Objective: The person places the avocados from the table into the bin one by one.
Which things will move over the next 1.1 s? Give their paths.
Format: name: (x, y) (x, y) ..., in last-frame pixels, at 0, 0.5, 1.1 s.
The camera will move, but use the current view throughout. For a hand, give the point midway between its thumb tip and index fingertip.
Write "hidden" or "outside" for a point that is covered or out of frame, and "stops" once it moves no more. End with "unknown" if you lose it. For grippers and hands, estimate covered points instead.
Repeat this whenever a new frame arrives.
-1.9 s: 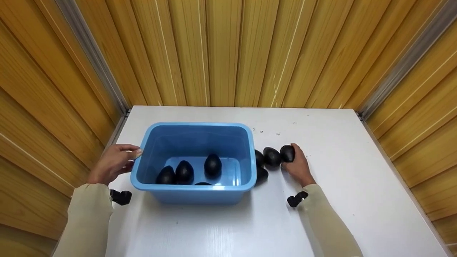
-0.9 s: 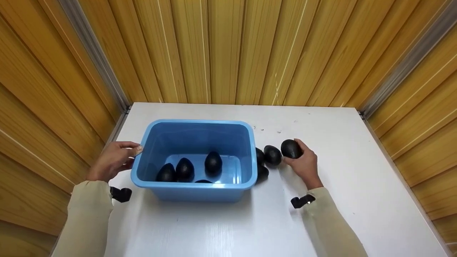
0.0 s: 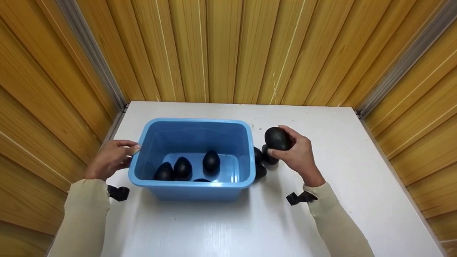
dark avocado: (277, 139) (259, 132) (237, 125)
right hand: (277, 141) (259, 134) (236, 129)

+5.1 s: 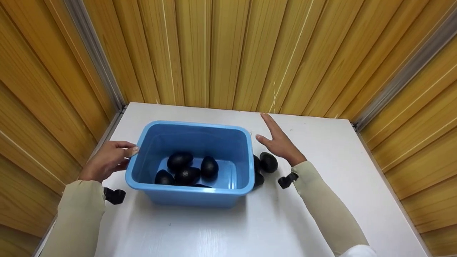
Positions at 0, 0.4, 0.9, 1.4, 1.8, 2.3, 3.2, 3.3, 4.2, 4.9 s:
dark avocado: (268, 162) (268, 162) (267, 162) (270, 162) (272, 162) (276, 160) (272, 158) (270, 157) (241, 148) (224, 155)
right hand: (262, 127) (277, 158) (270, 163) (271, 165) (273, 165) (274, 163) (271, 162) (269, 161) (239, 154) (223, 159)

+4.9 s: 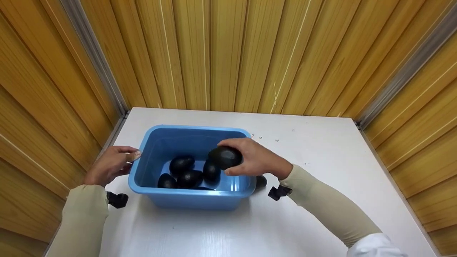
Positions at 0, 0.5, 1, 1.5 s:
dark avocado: (225, 158) (224, 168) (231, 178) (231, 178)
right hand: (224, 162) (225, 173) (229, 165) (256, 148)

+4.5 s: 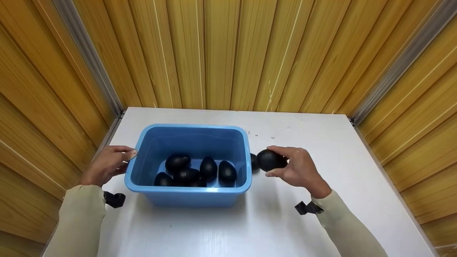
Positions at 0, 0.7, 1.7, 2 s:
dark avocado: (271, 161) (252, 147) (195, 140) (197, 157)
right hand: (271, 163) (251, 152) (196, 145) (194, 137)

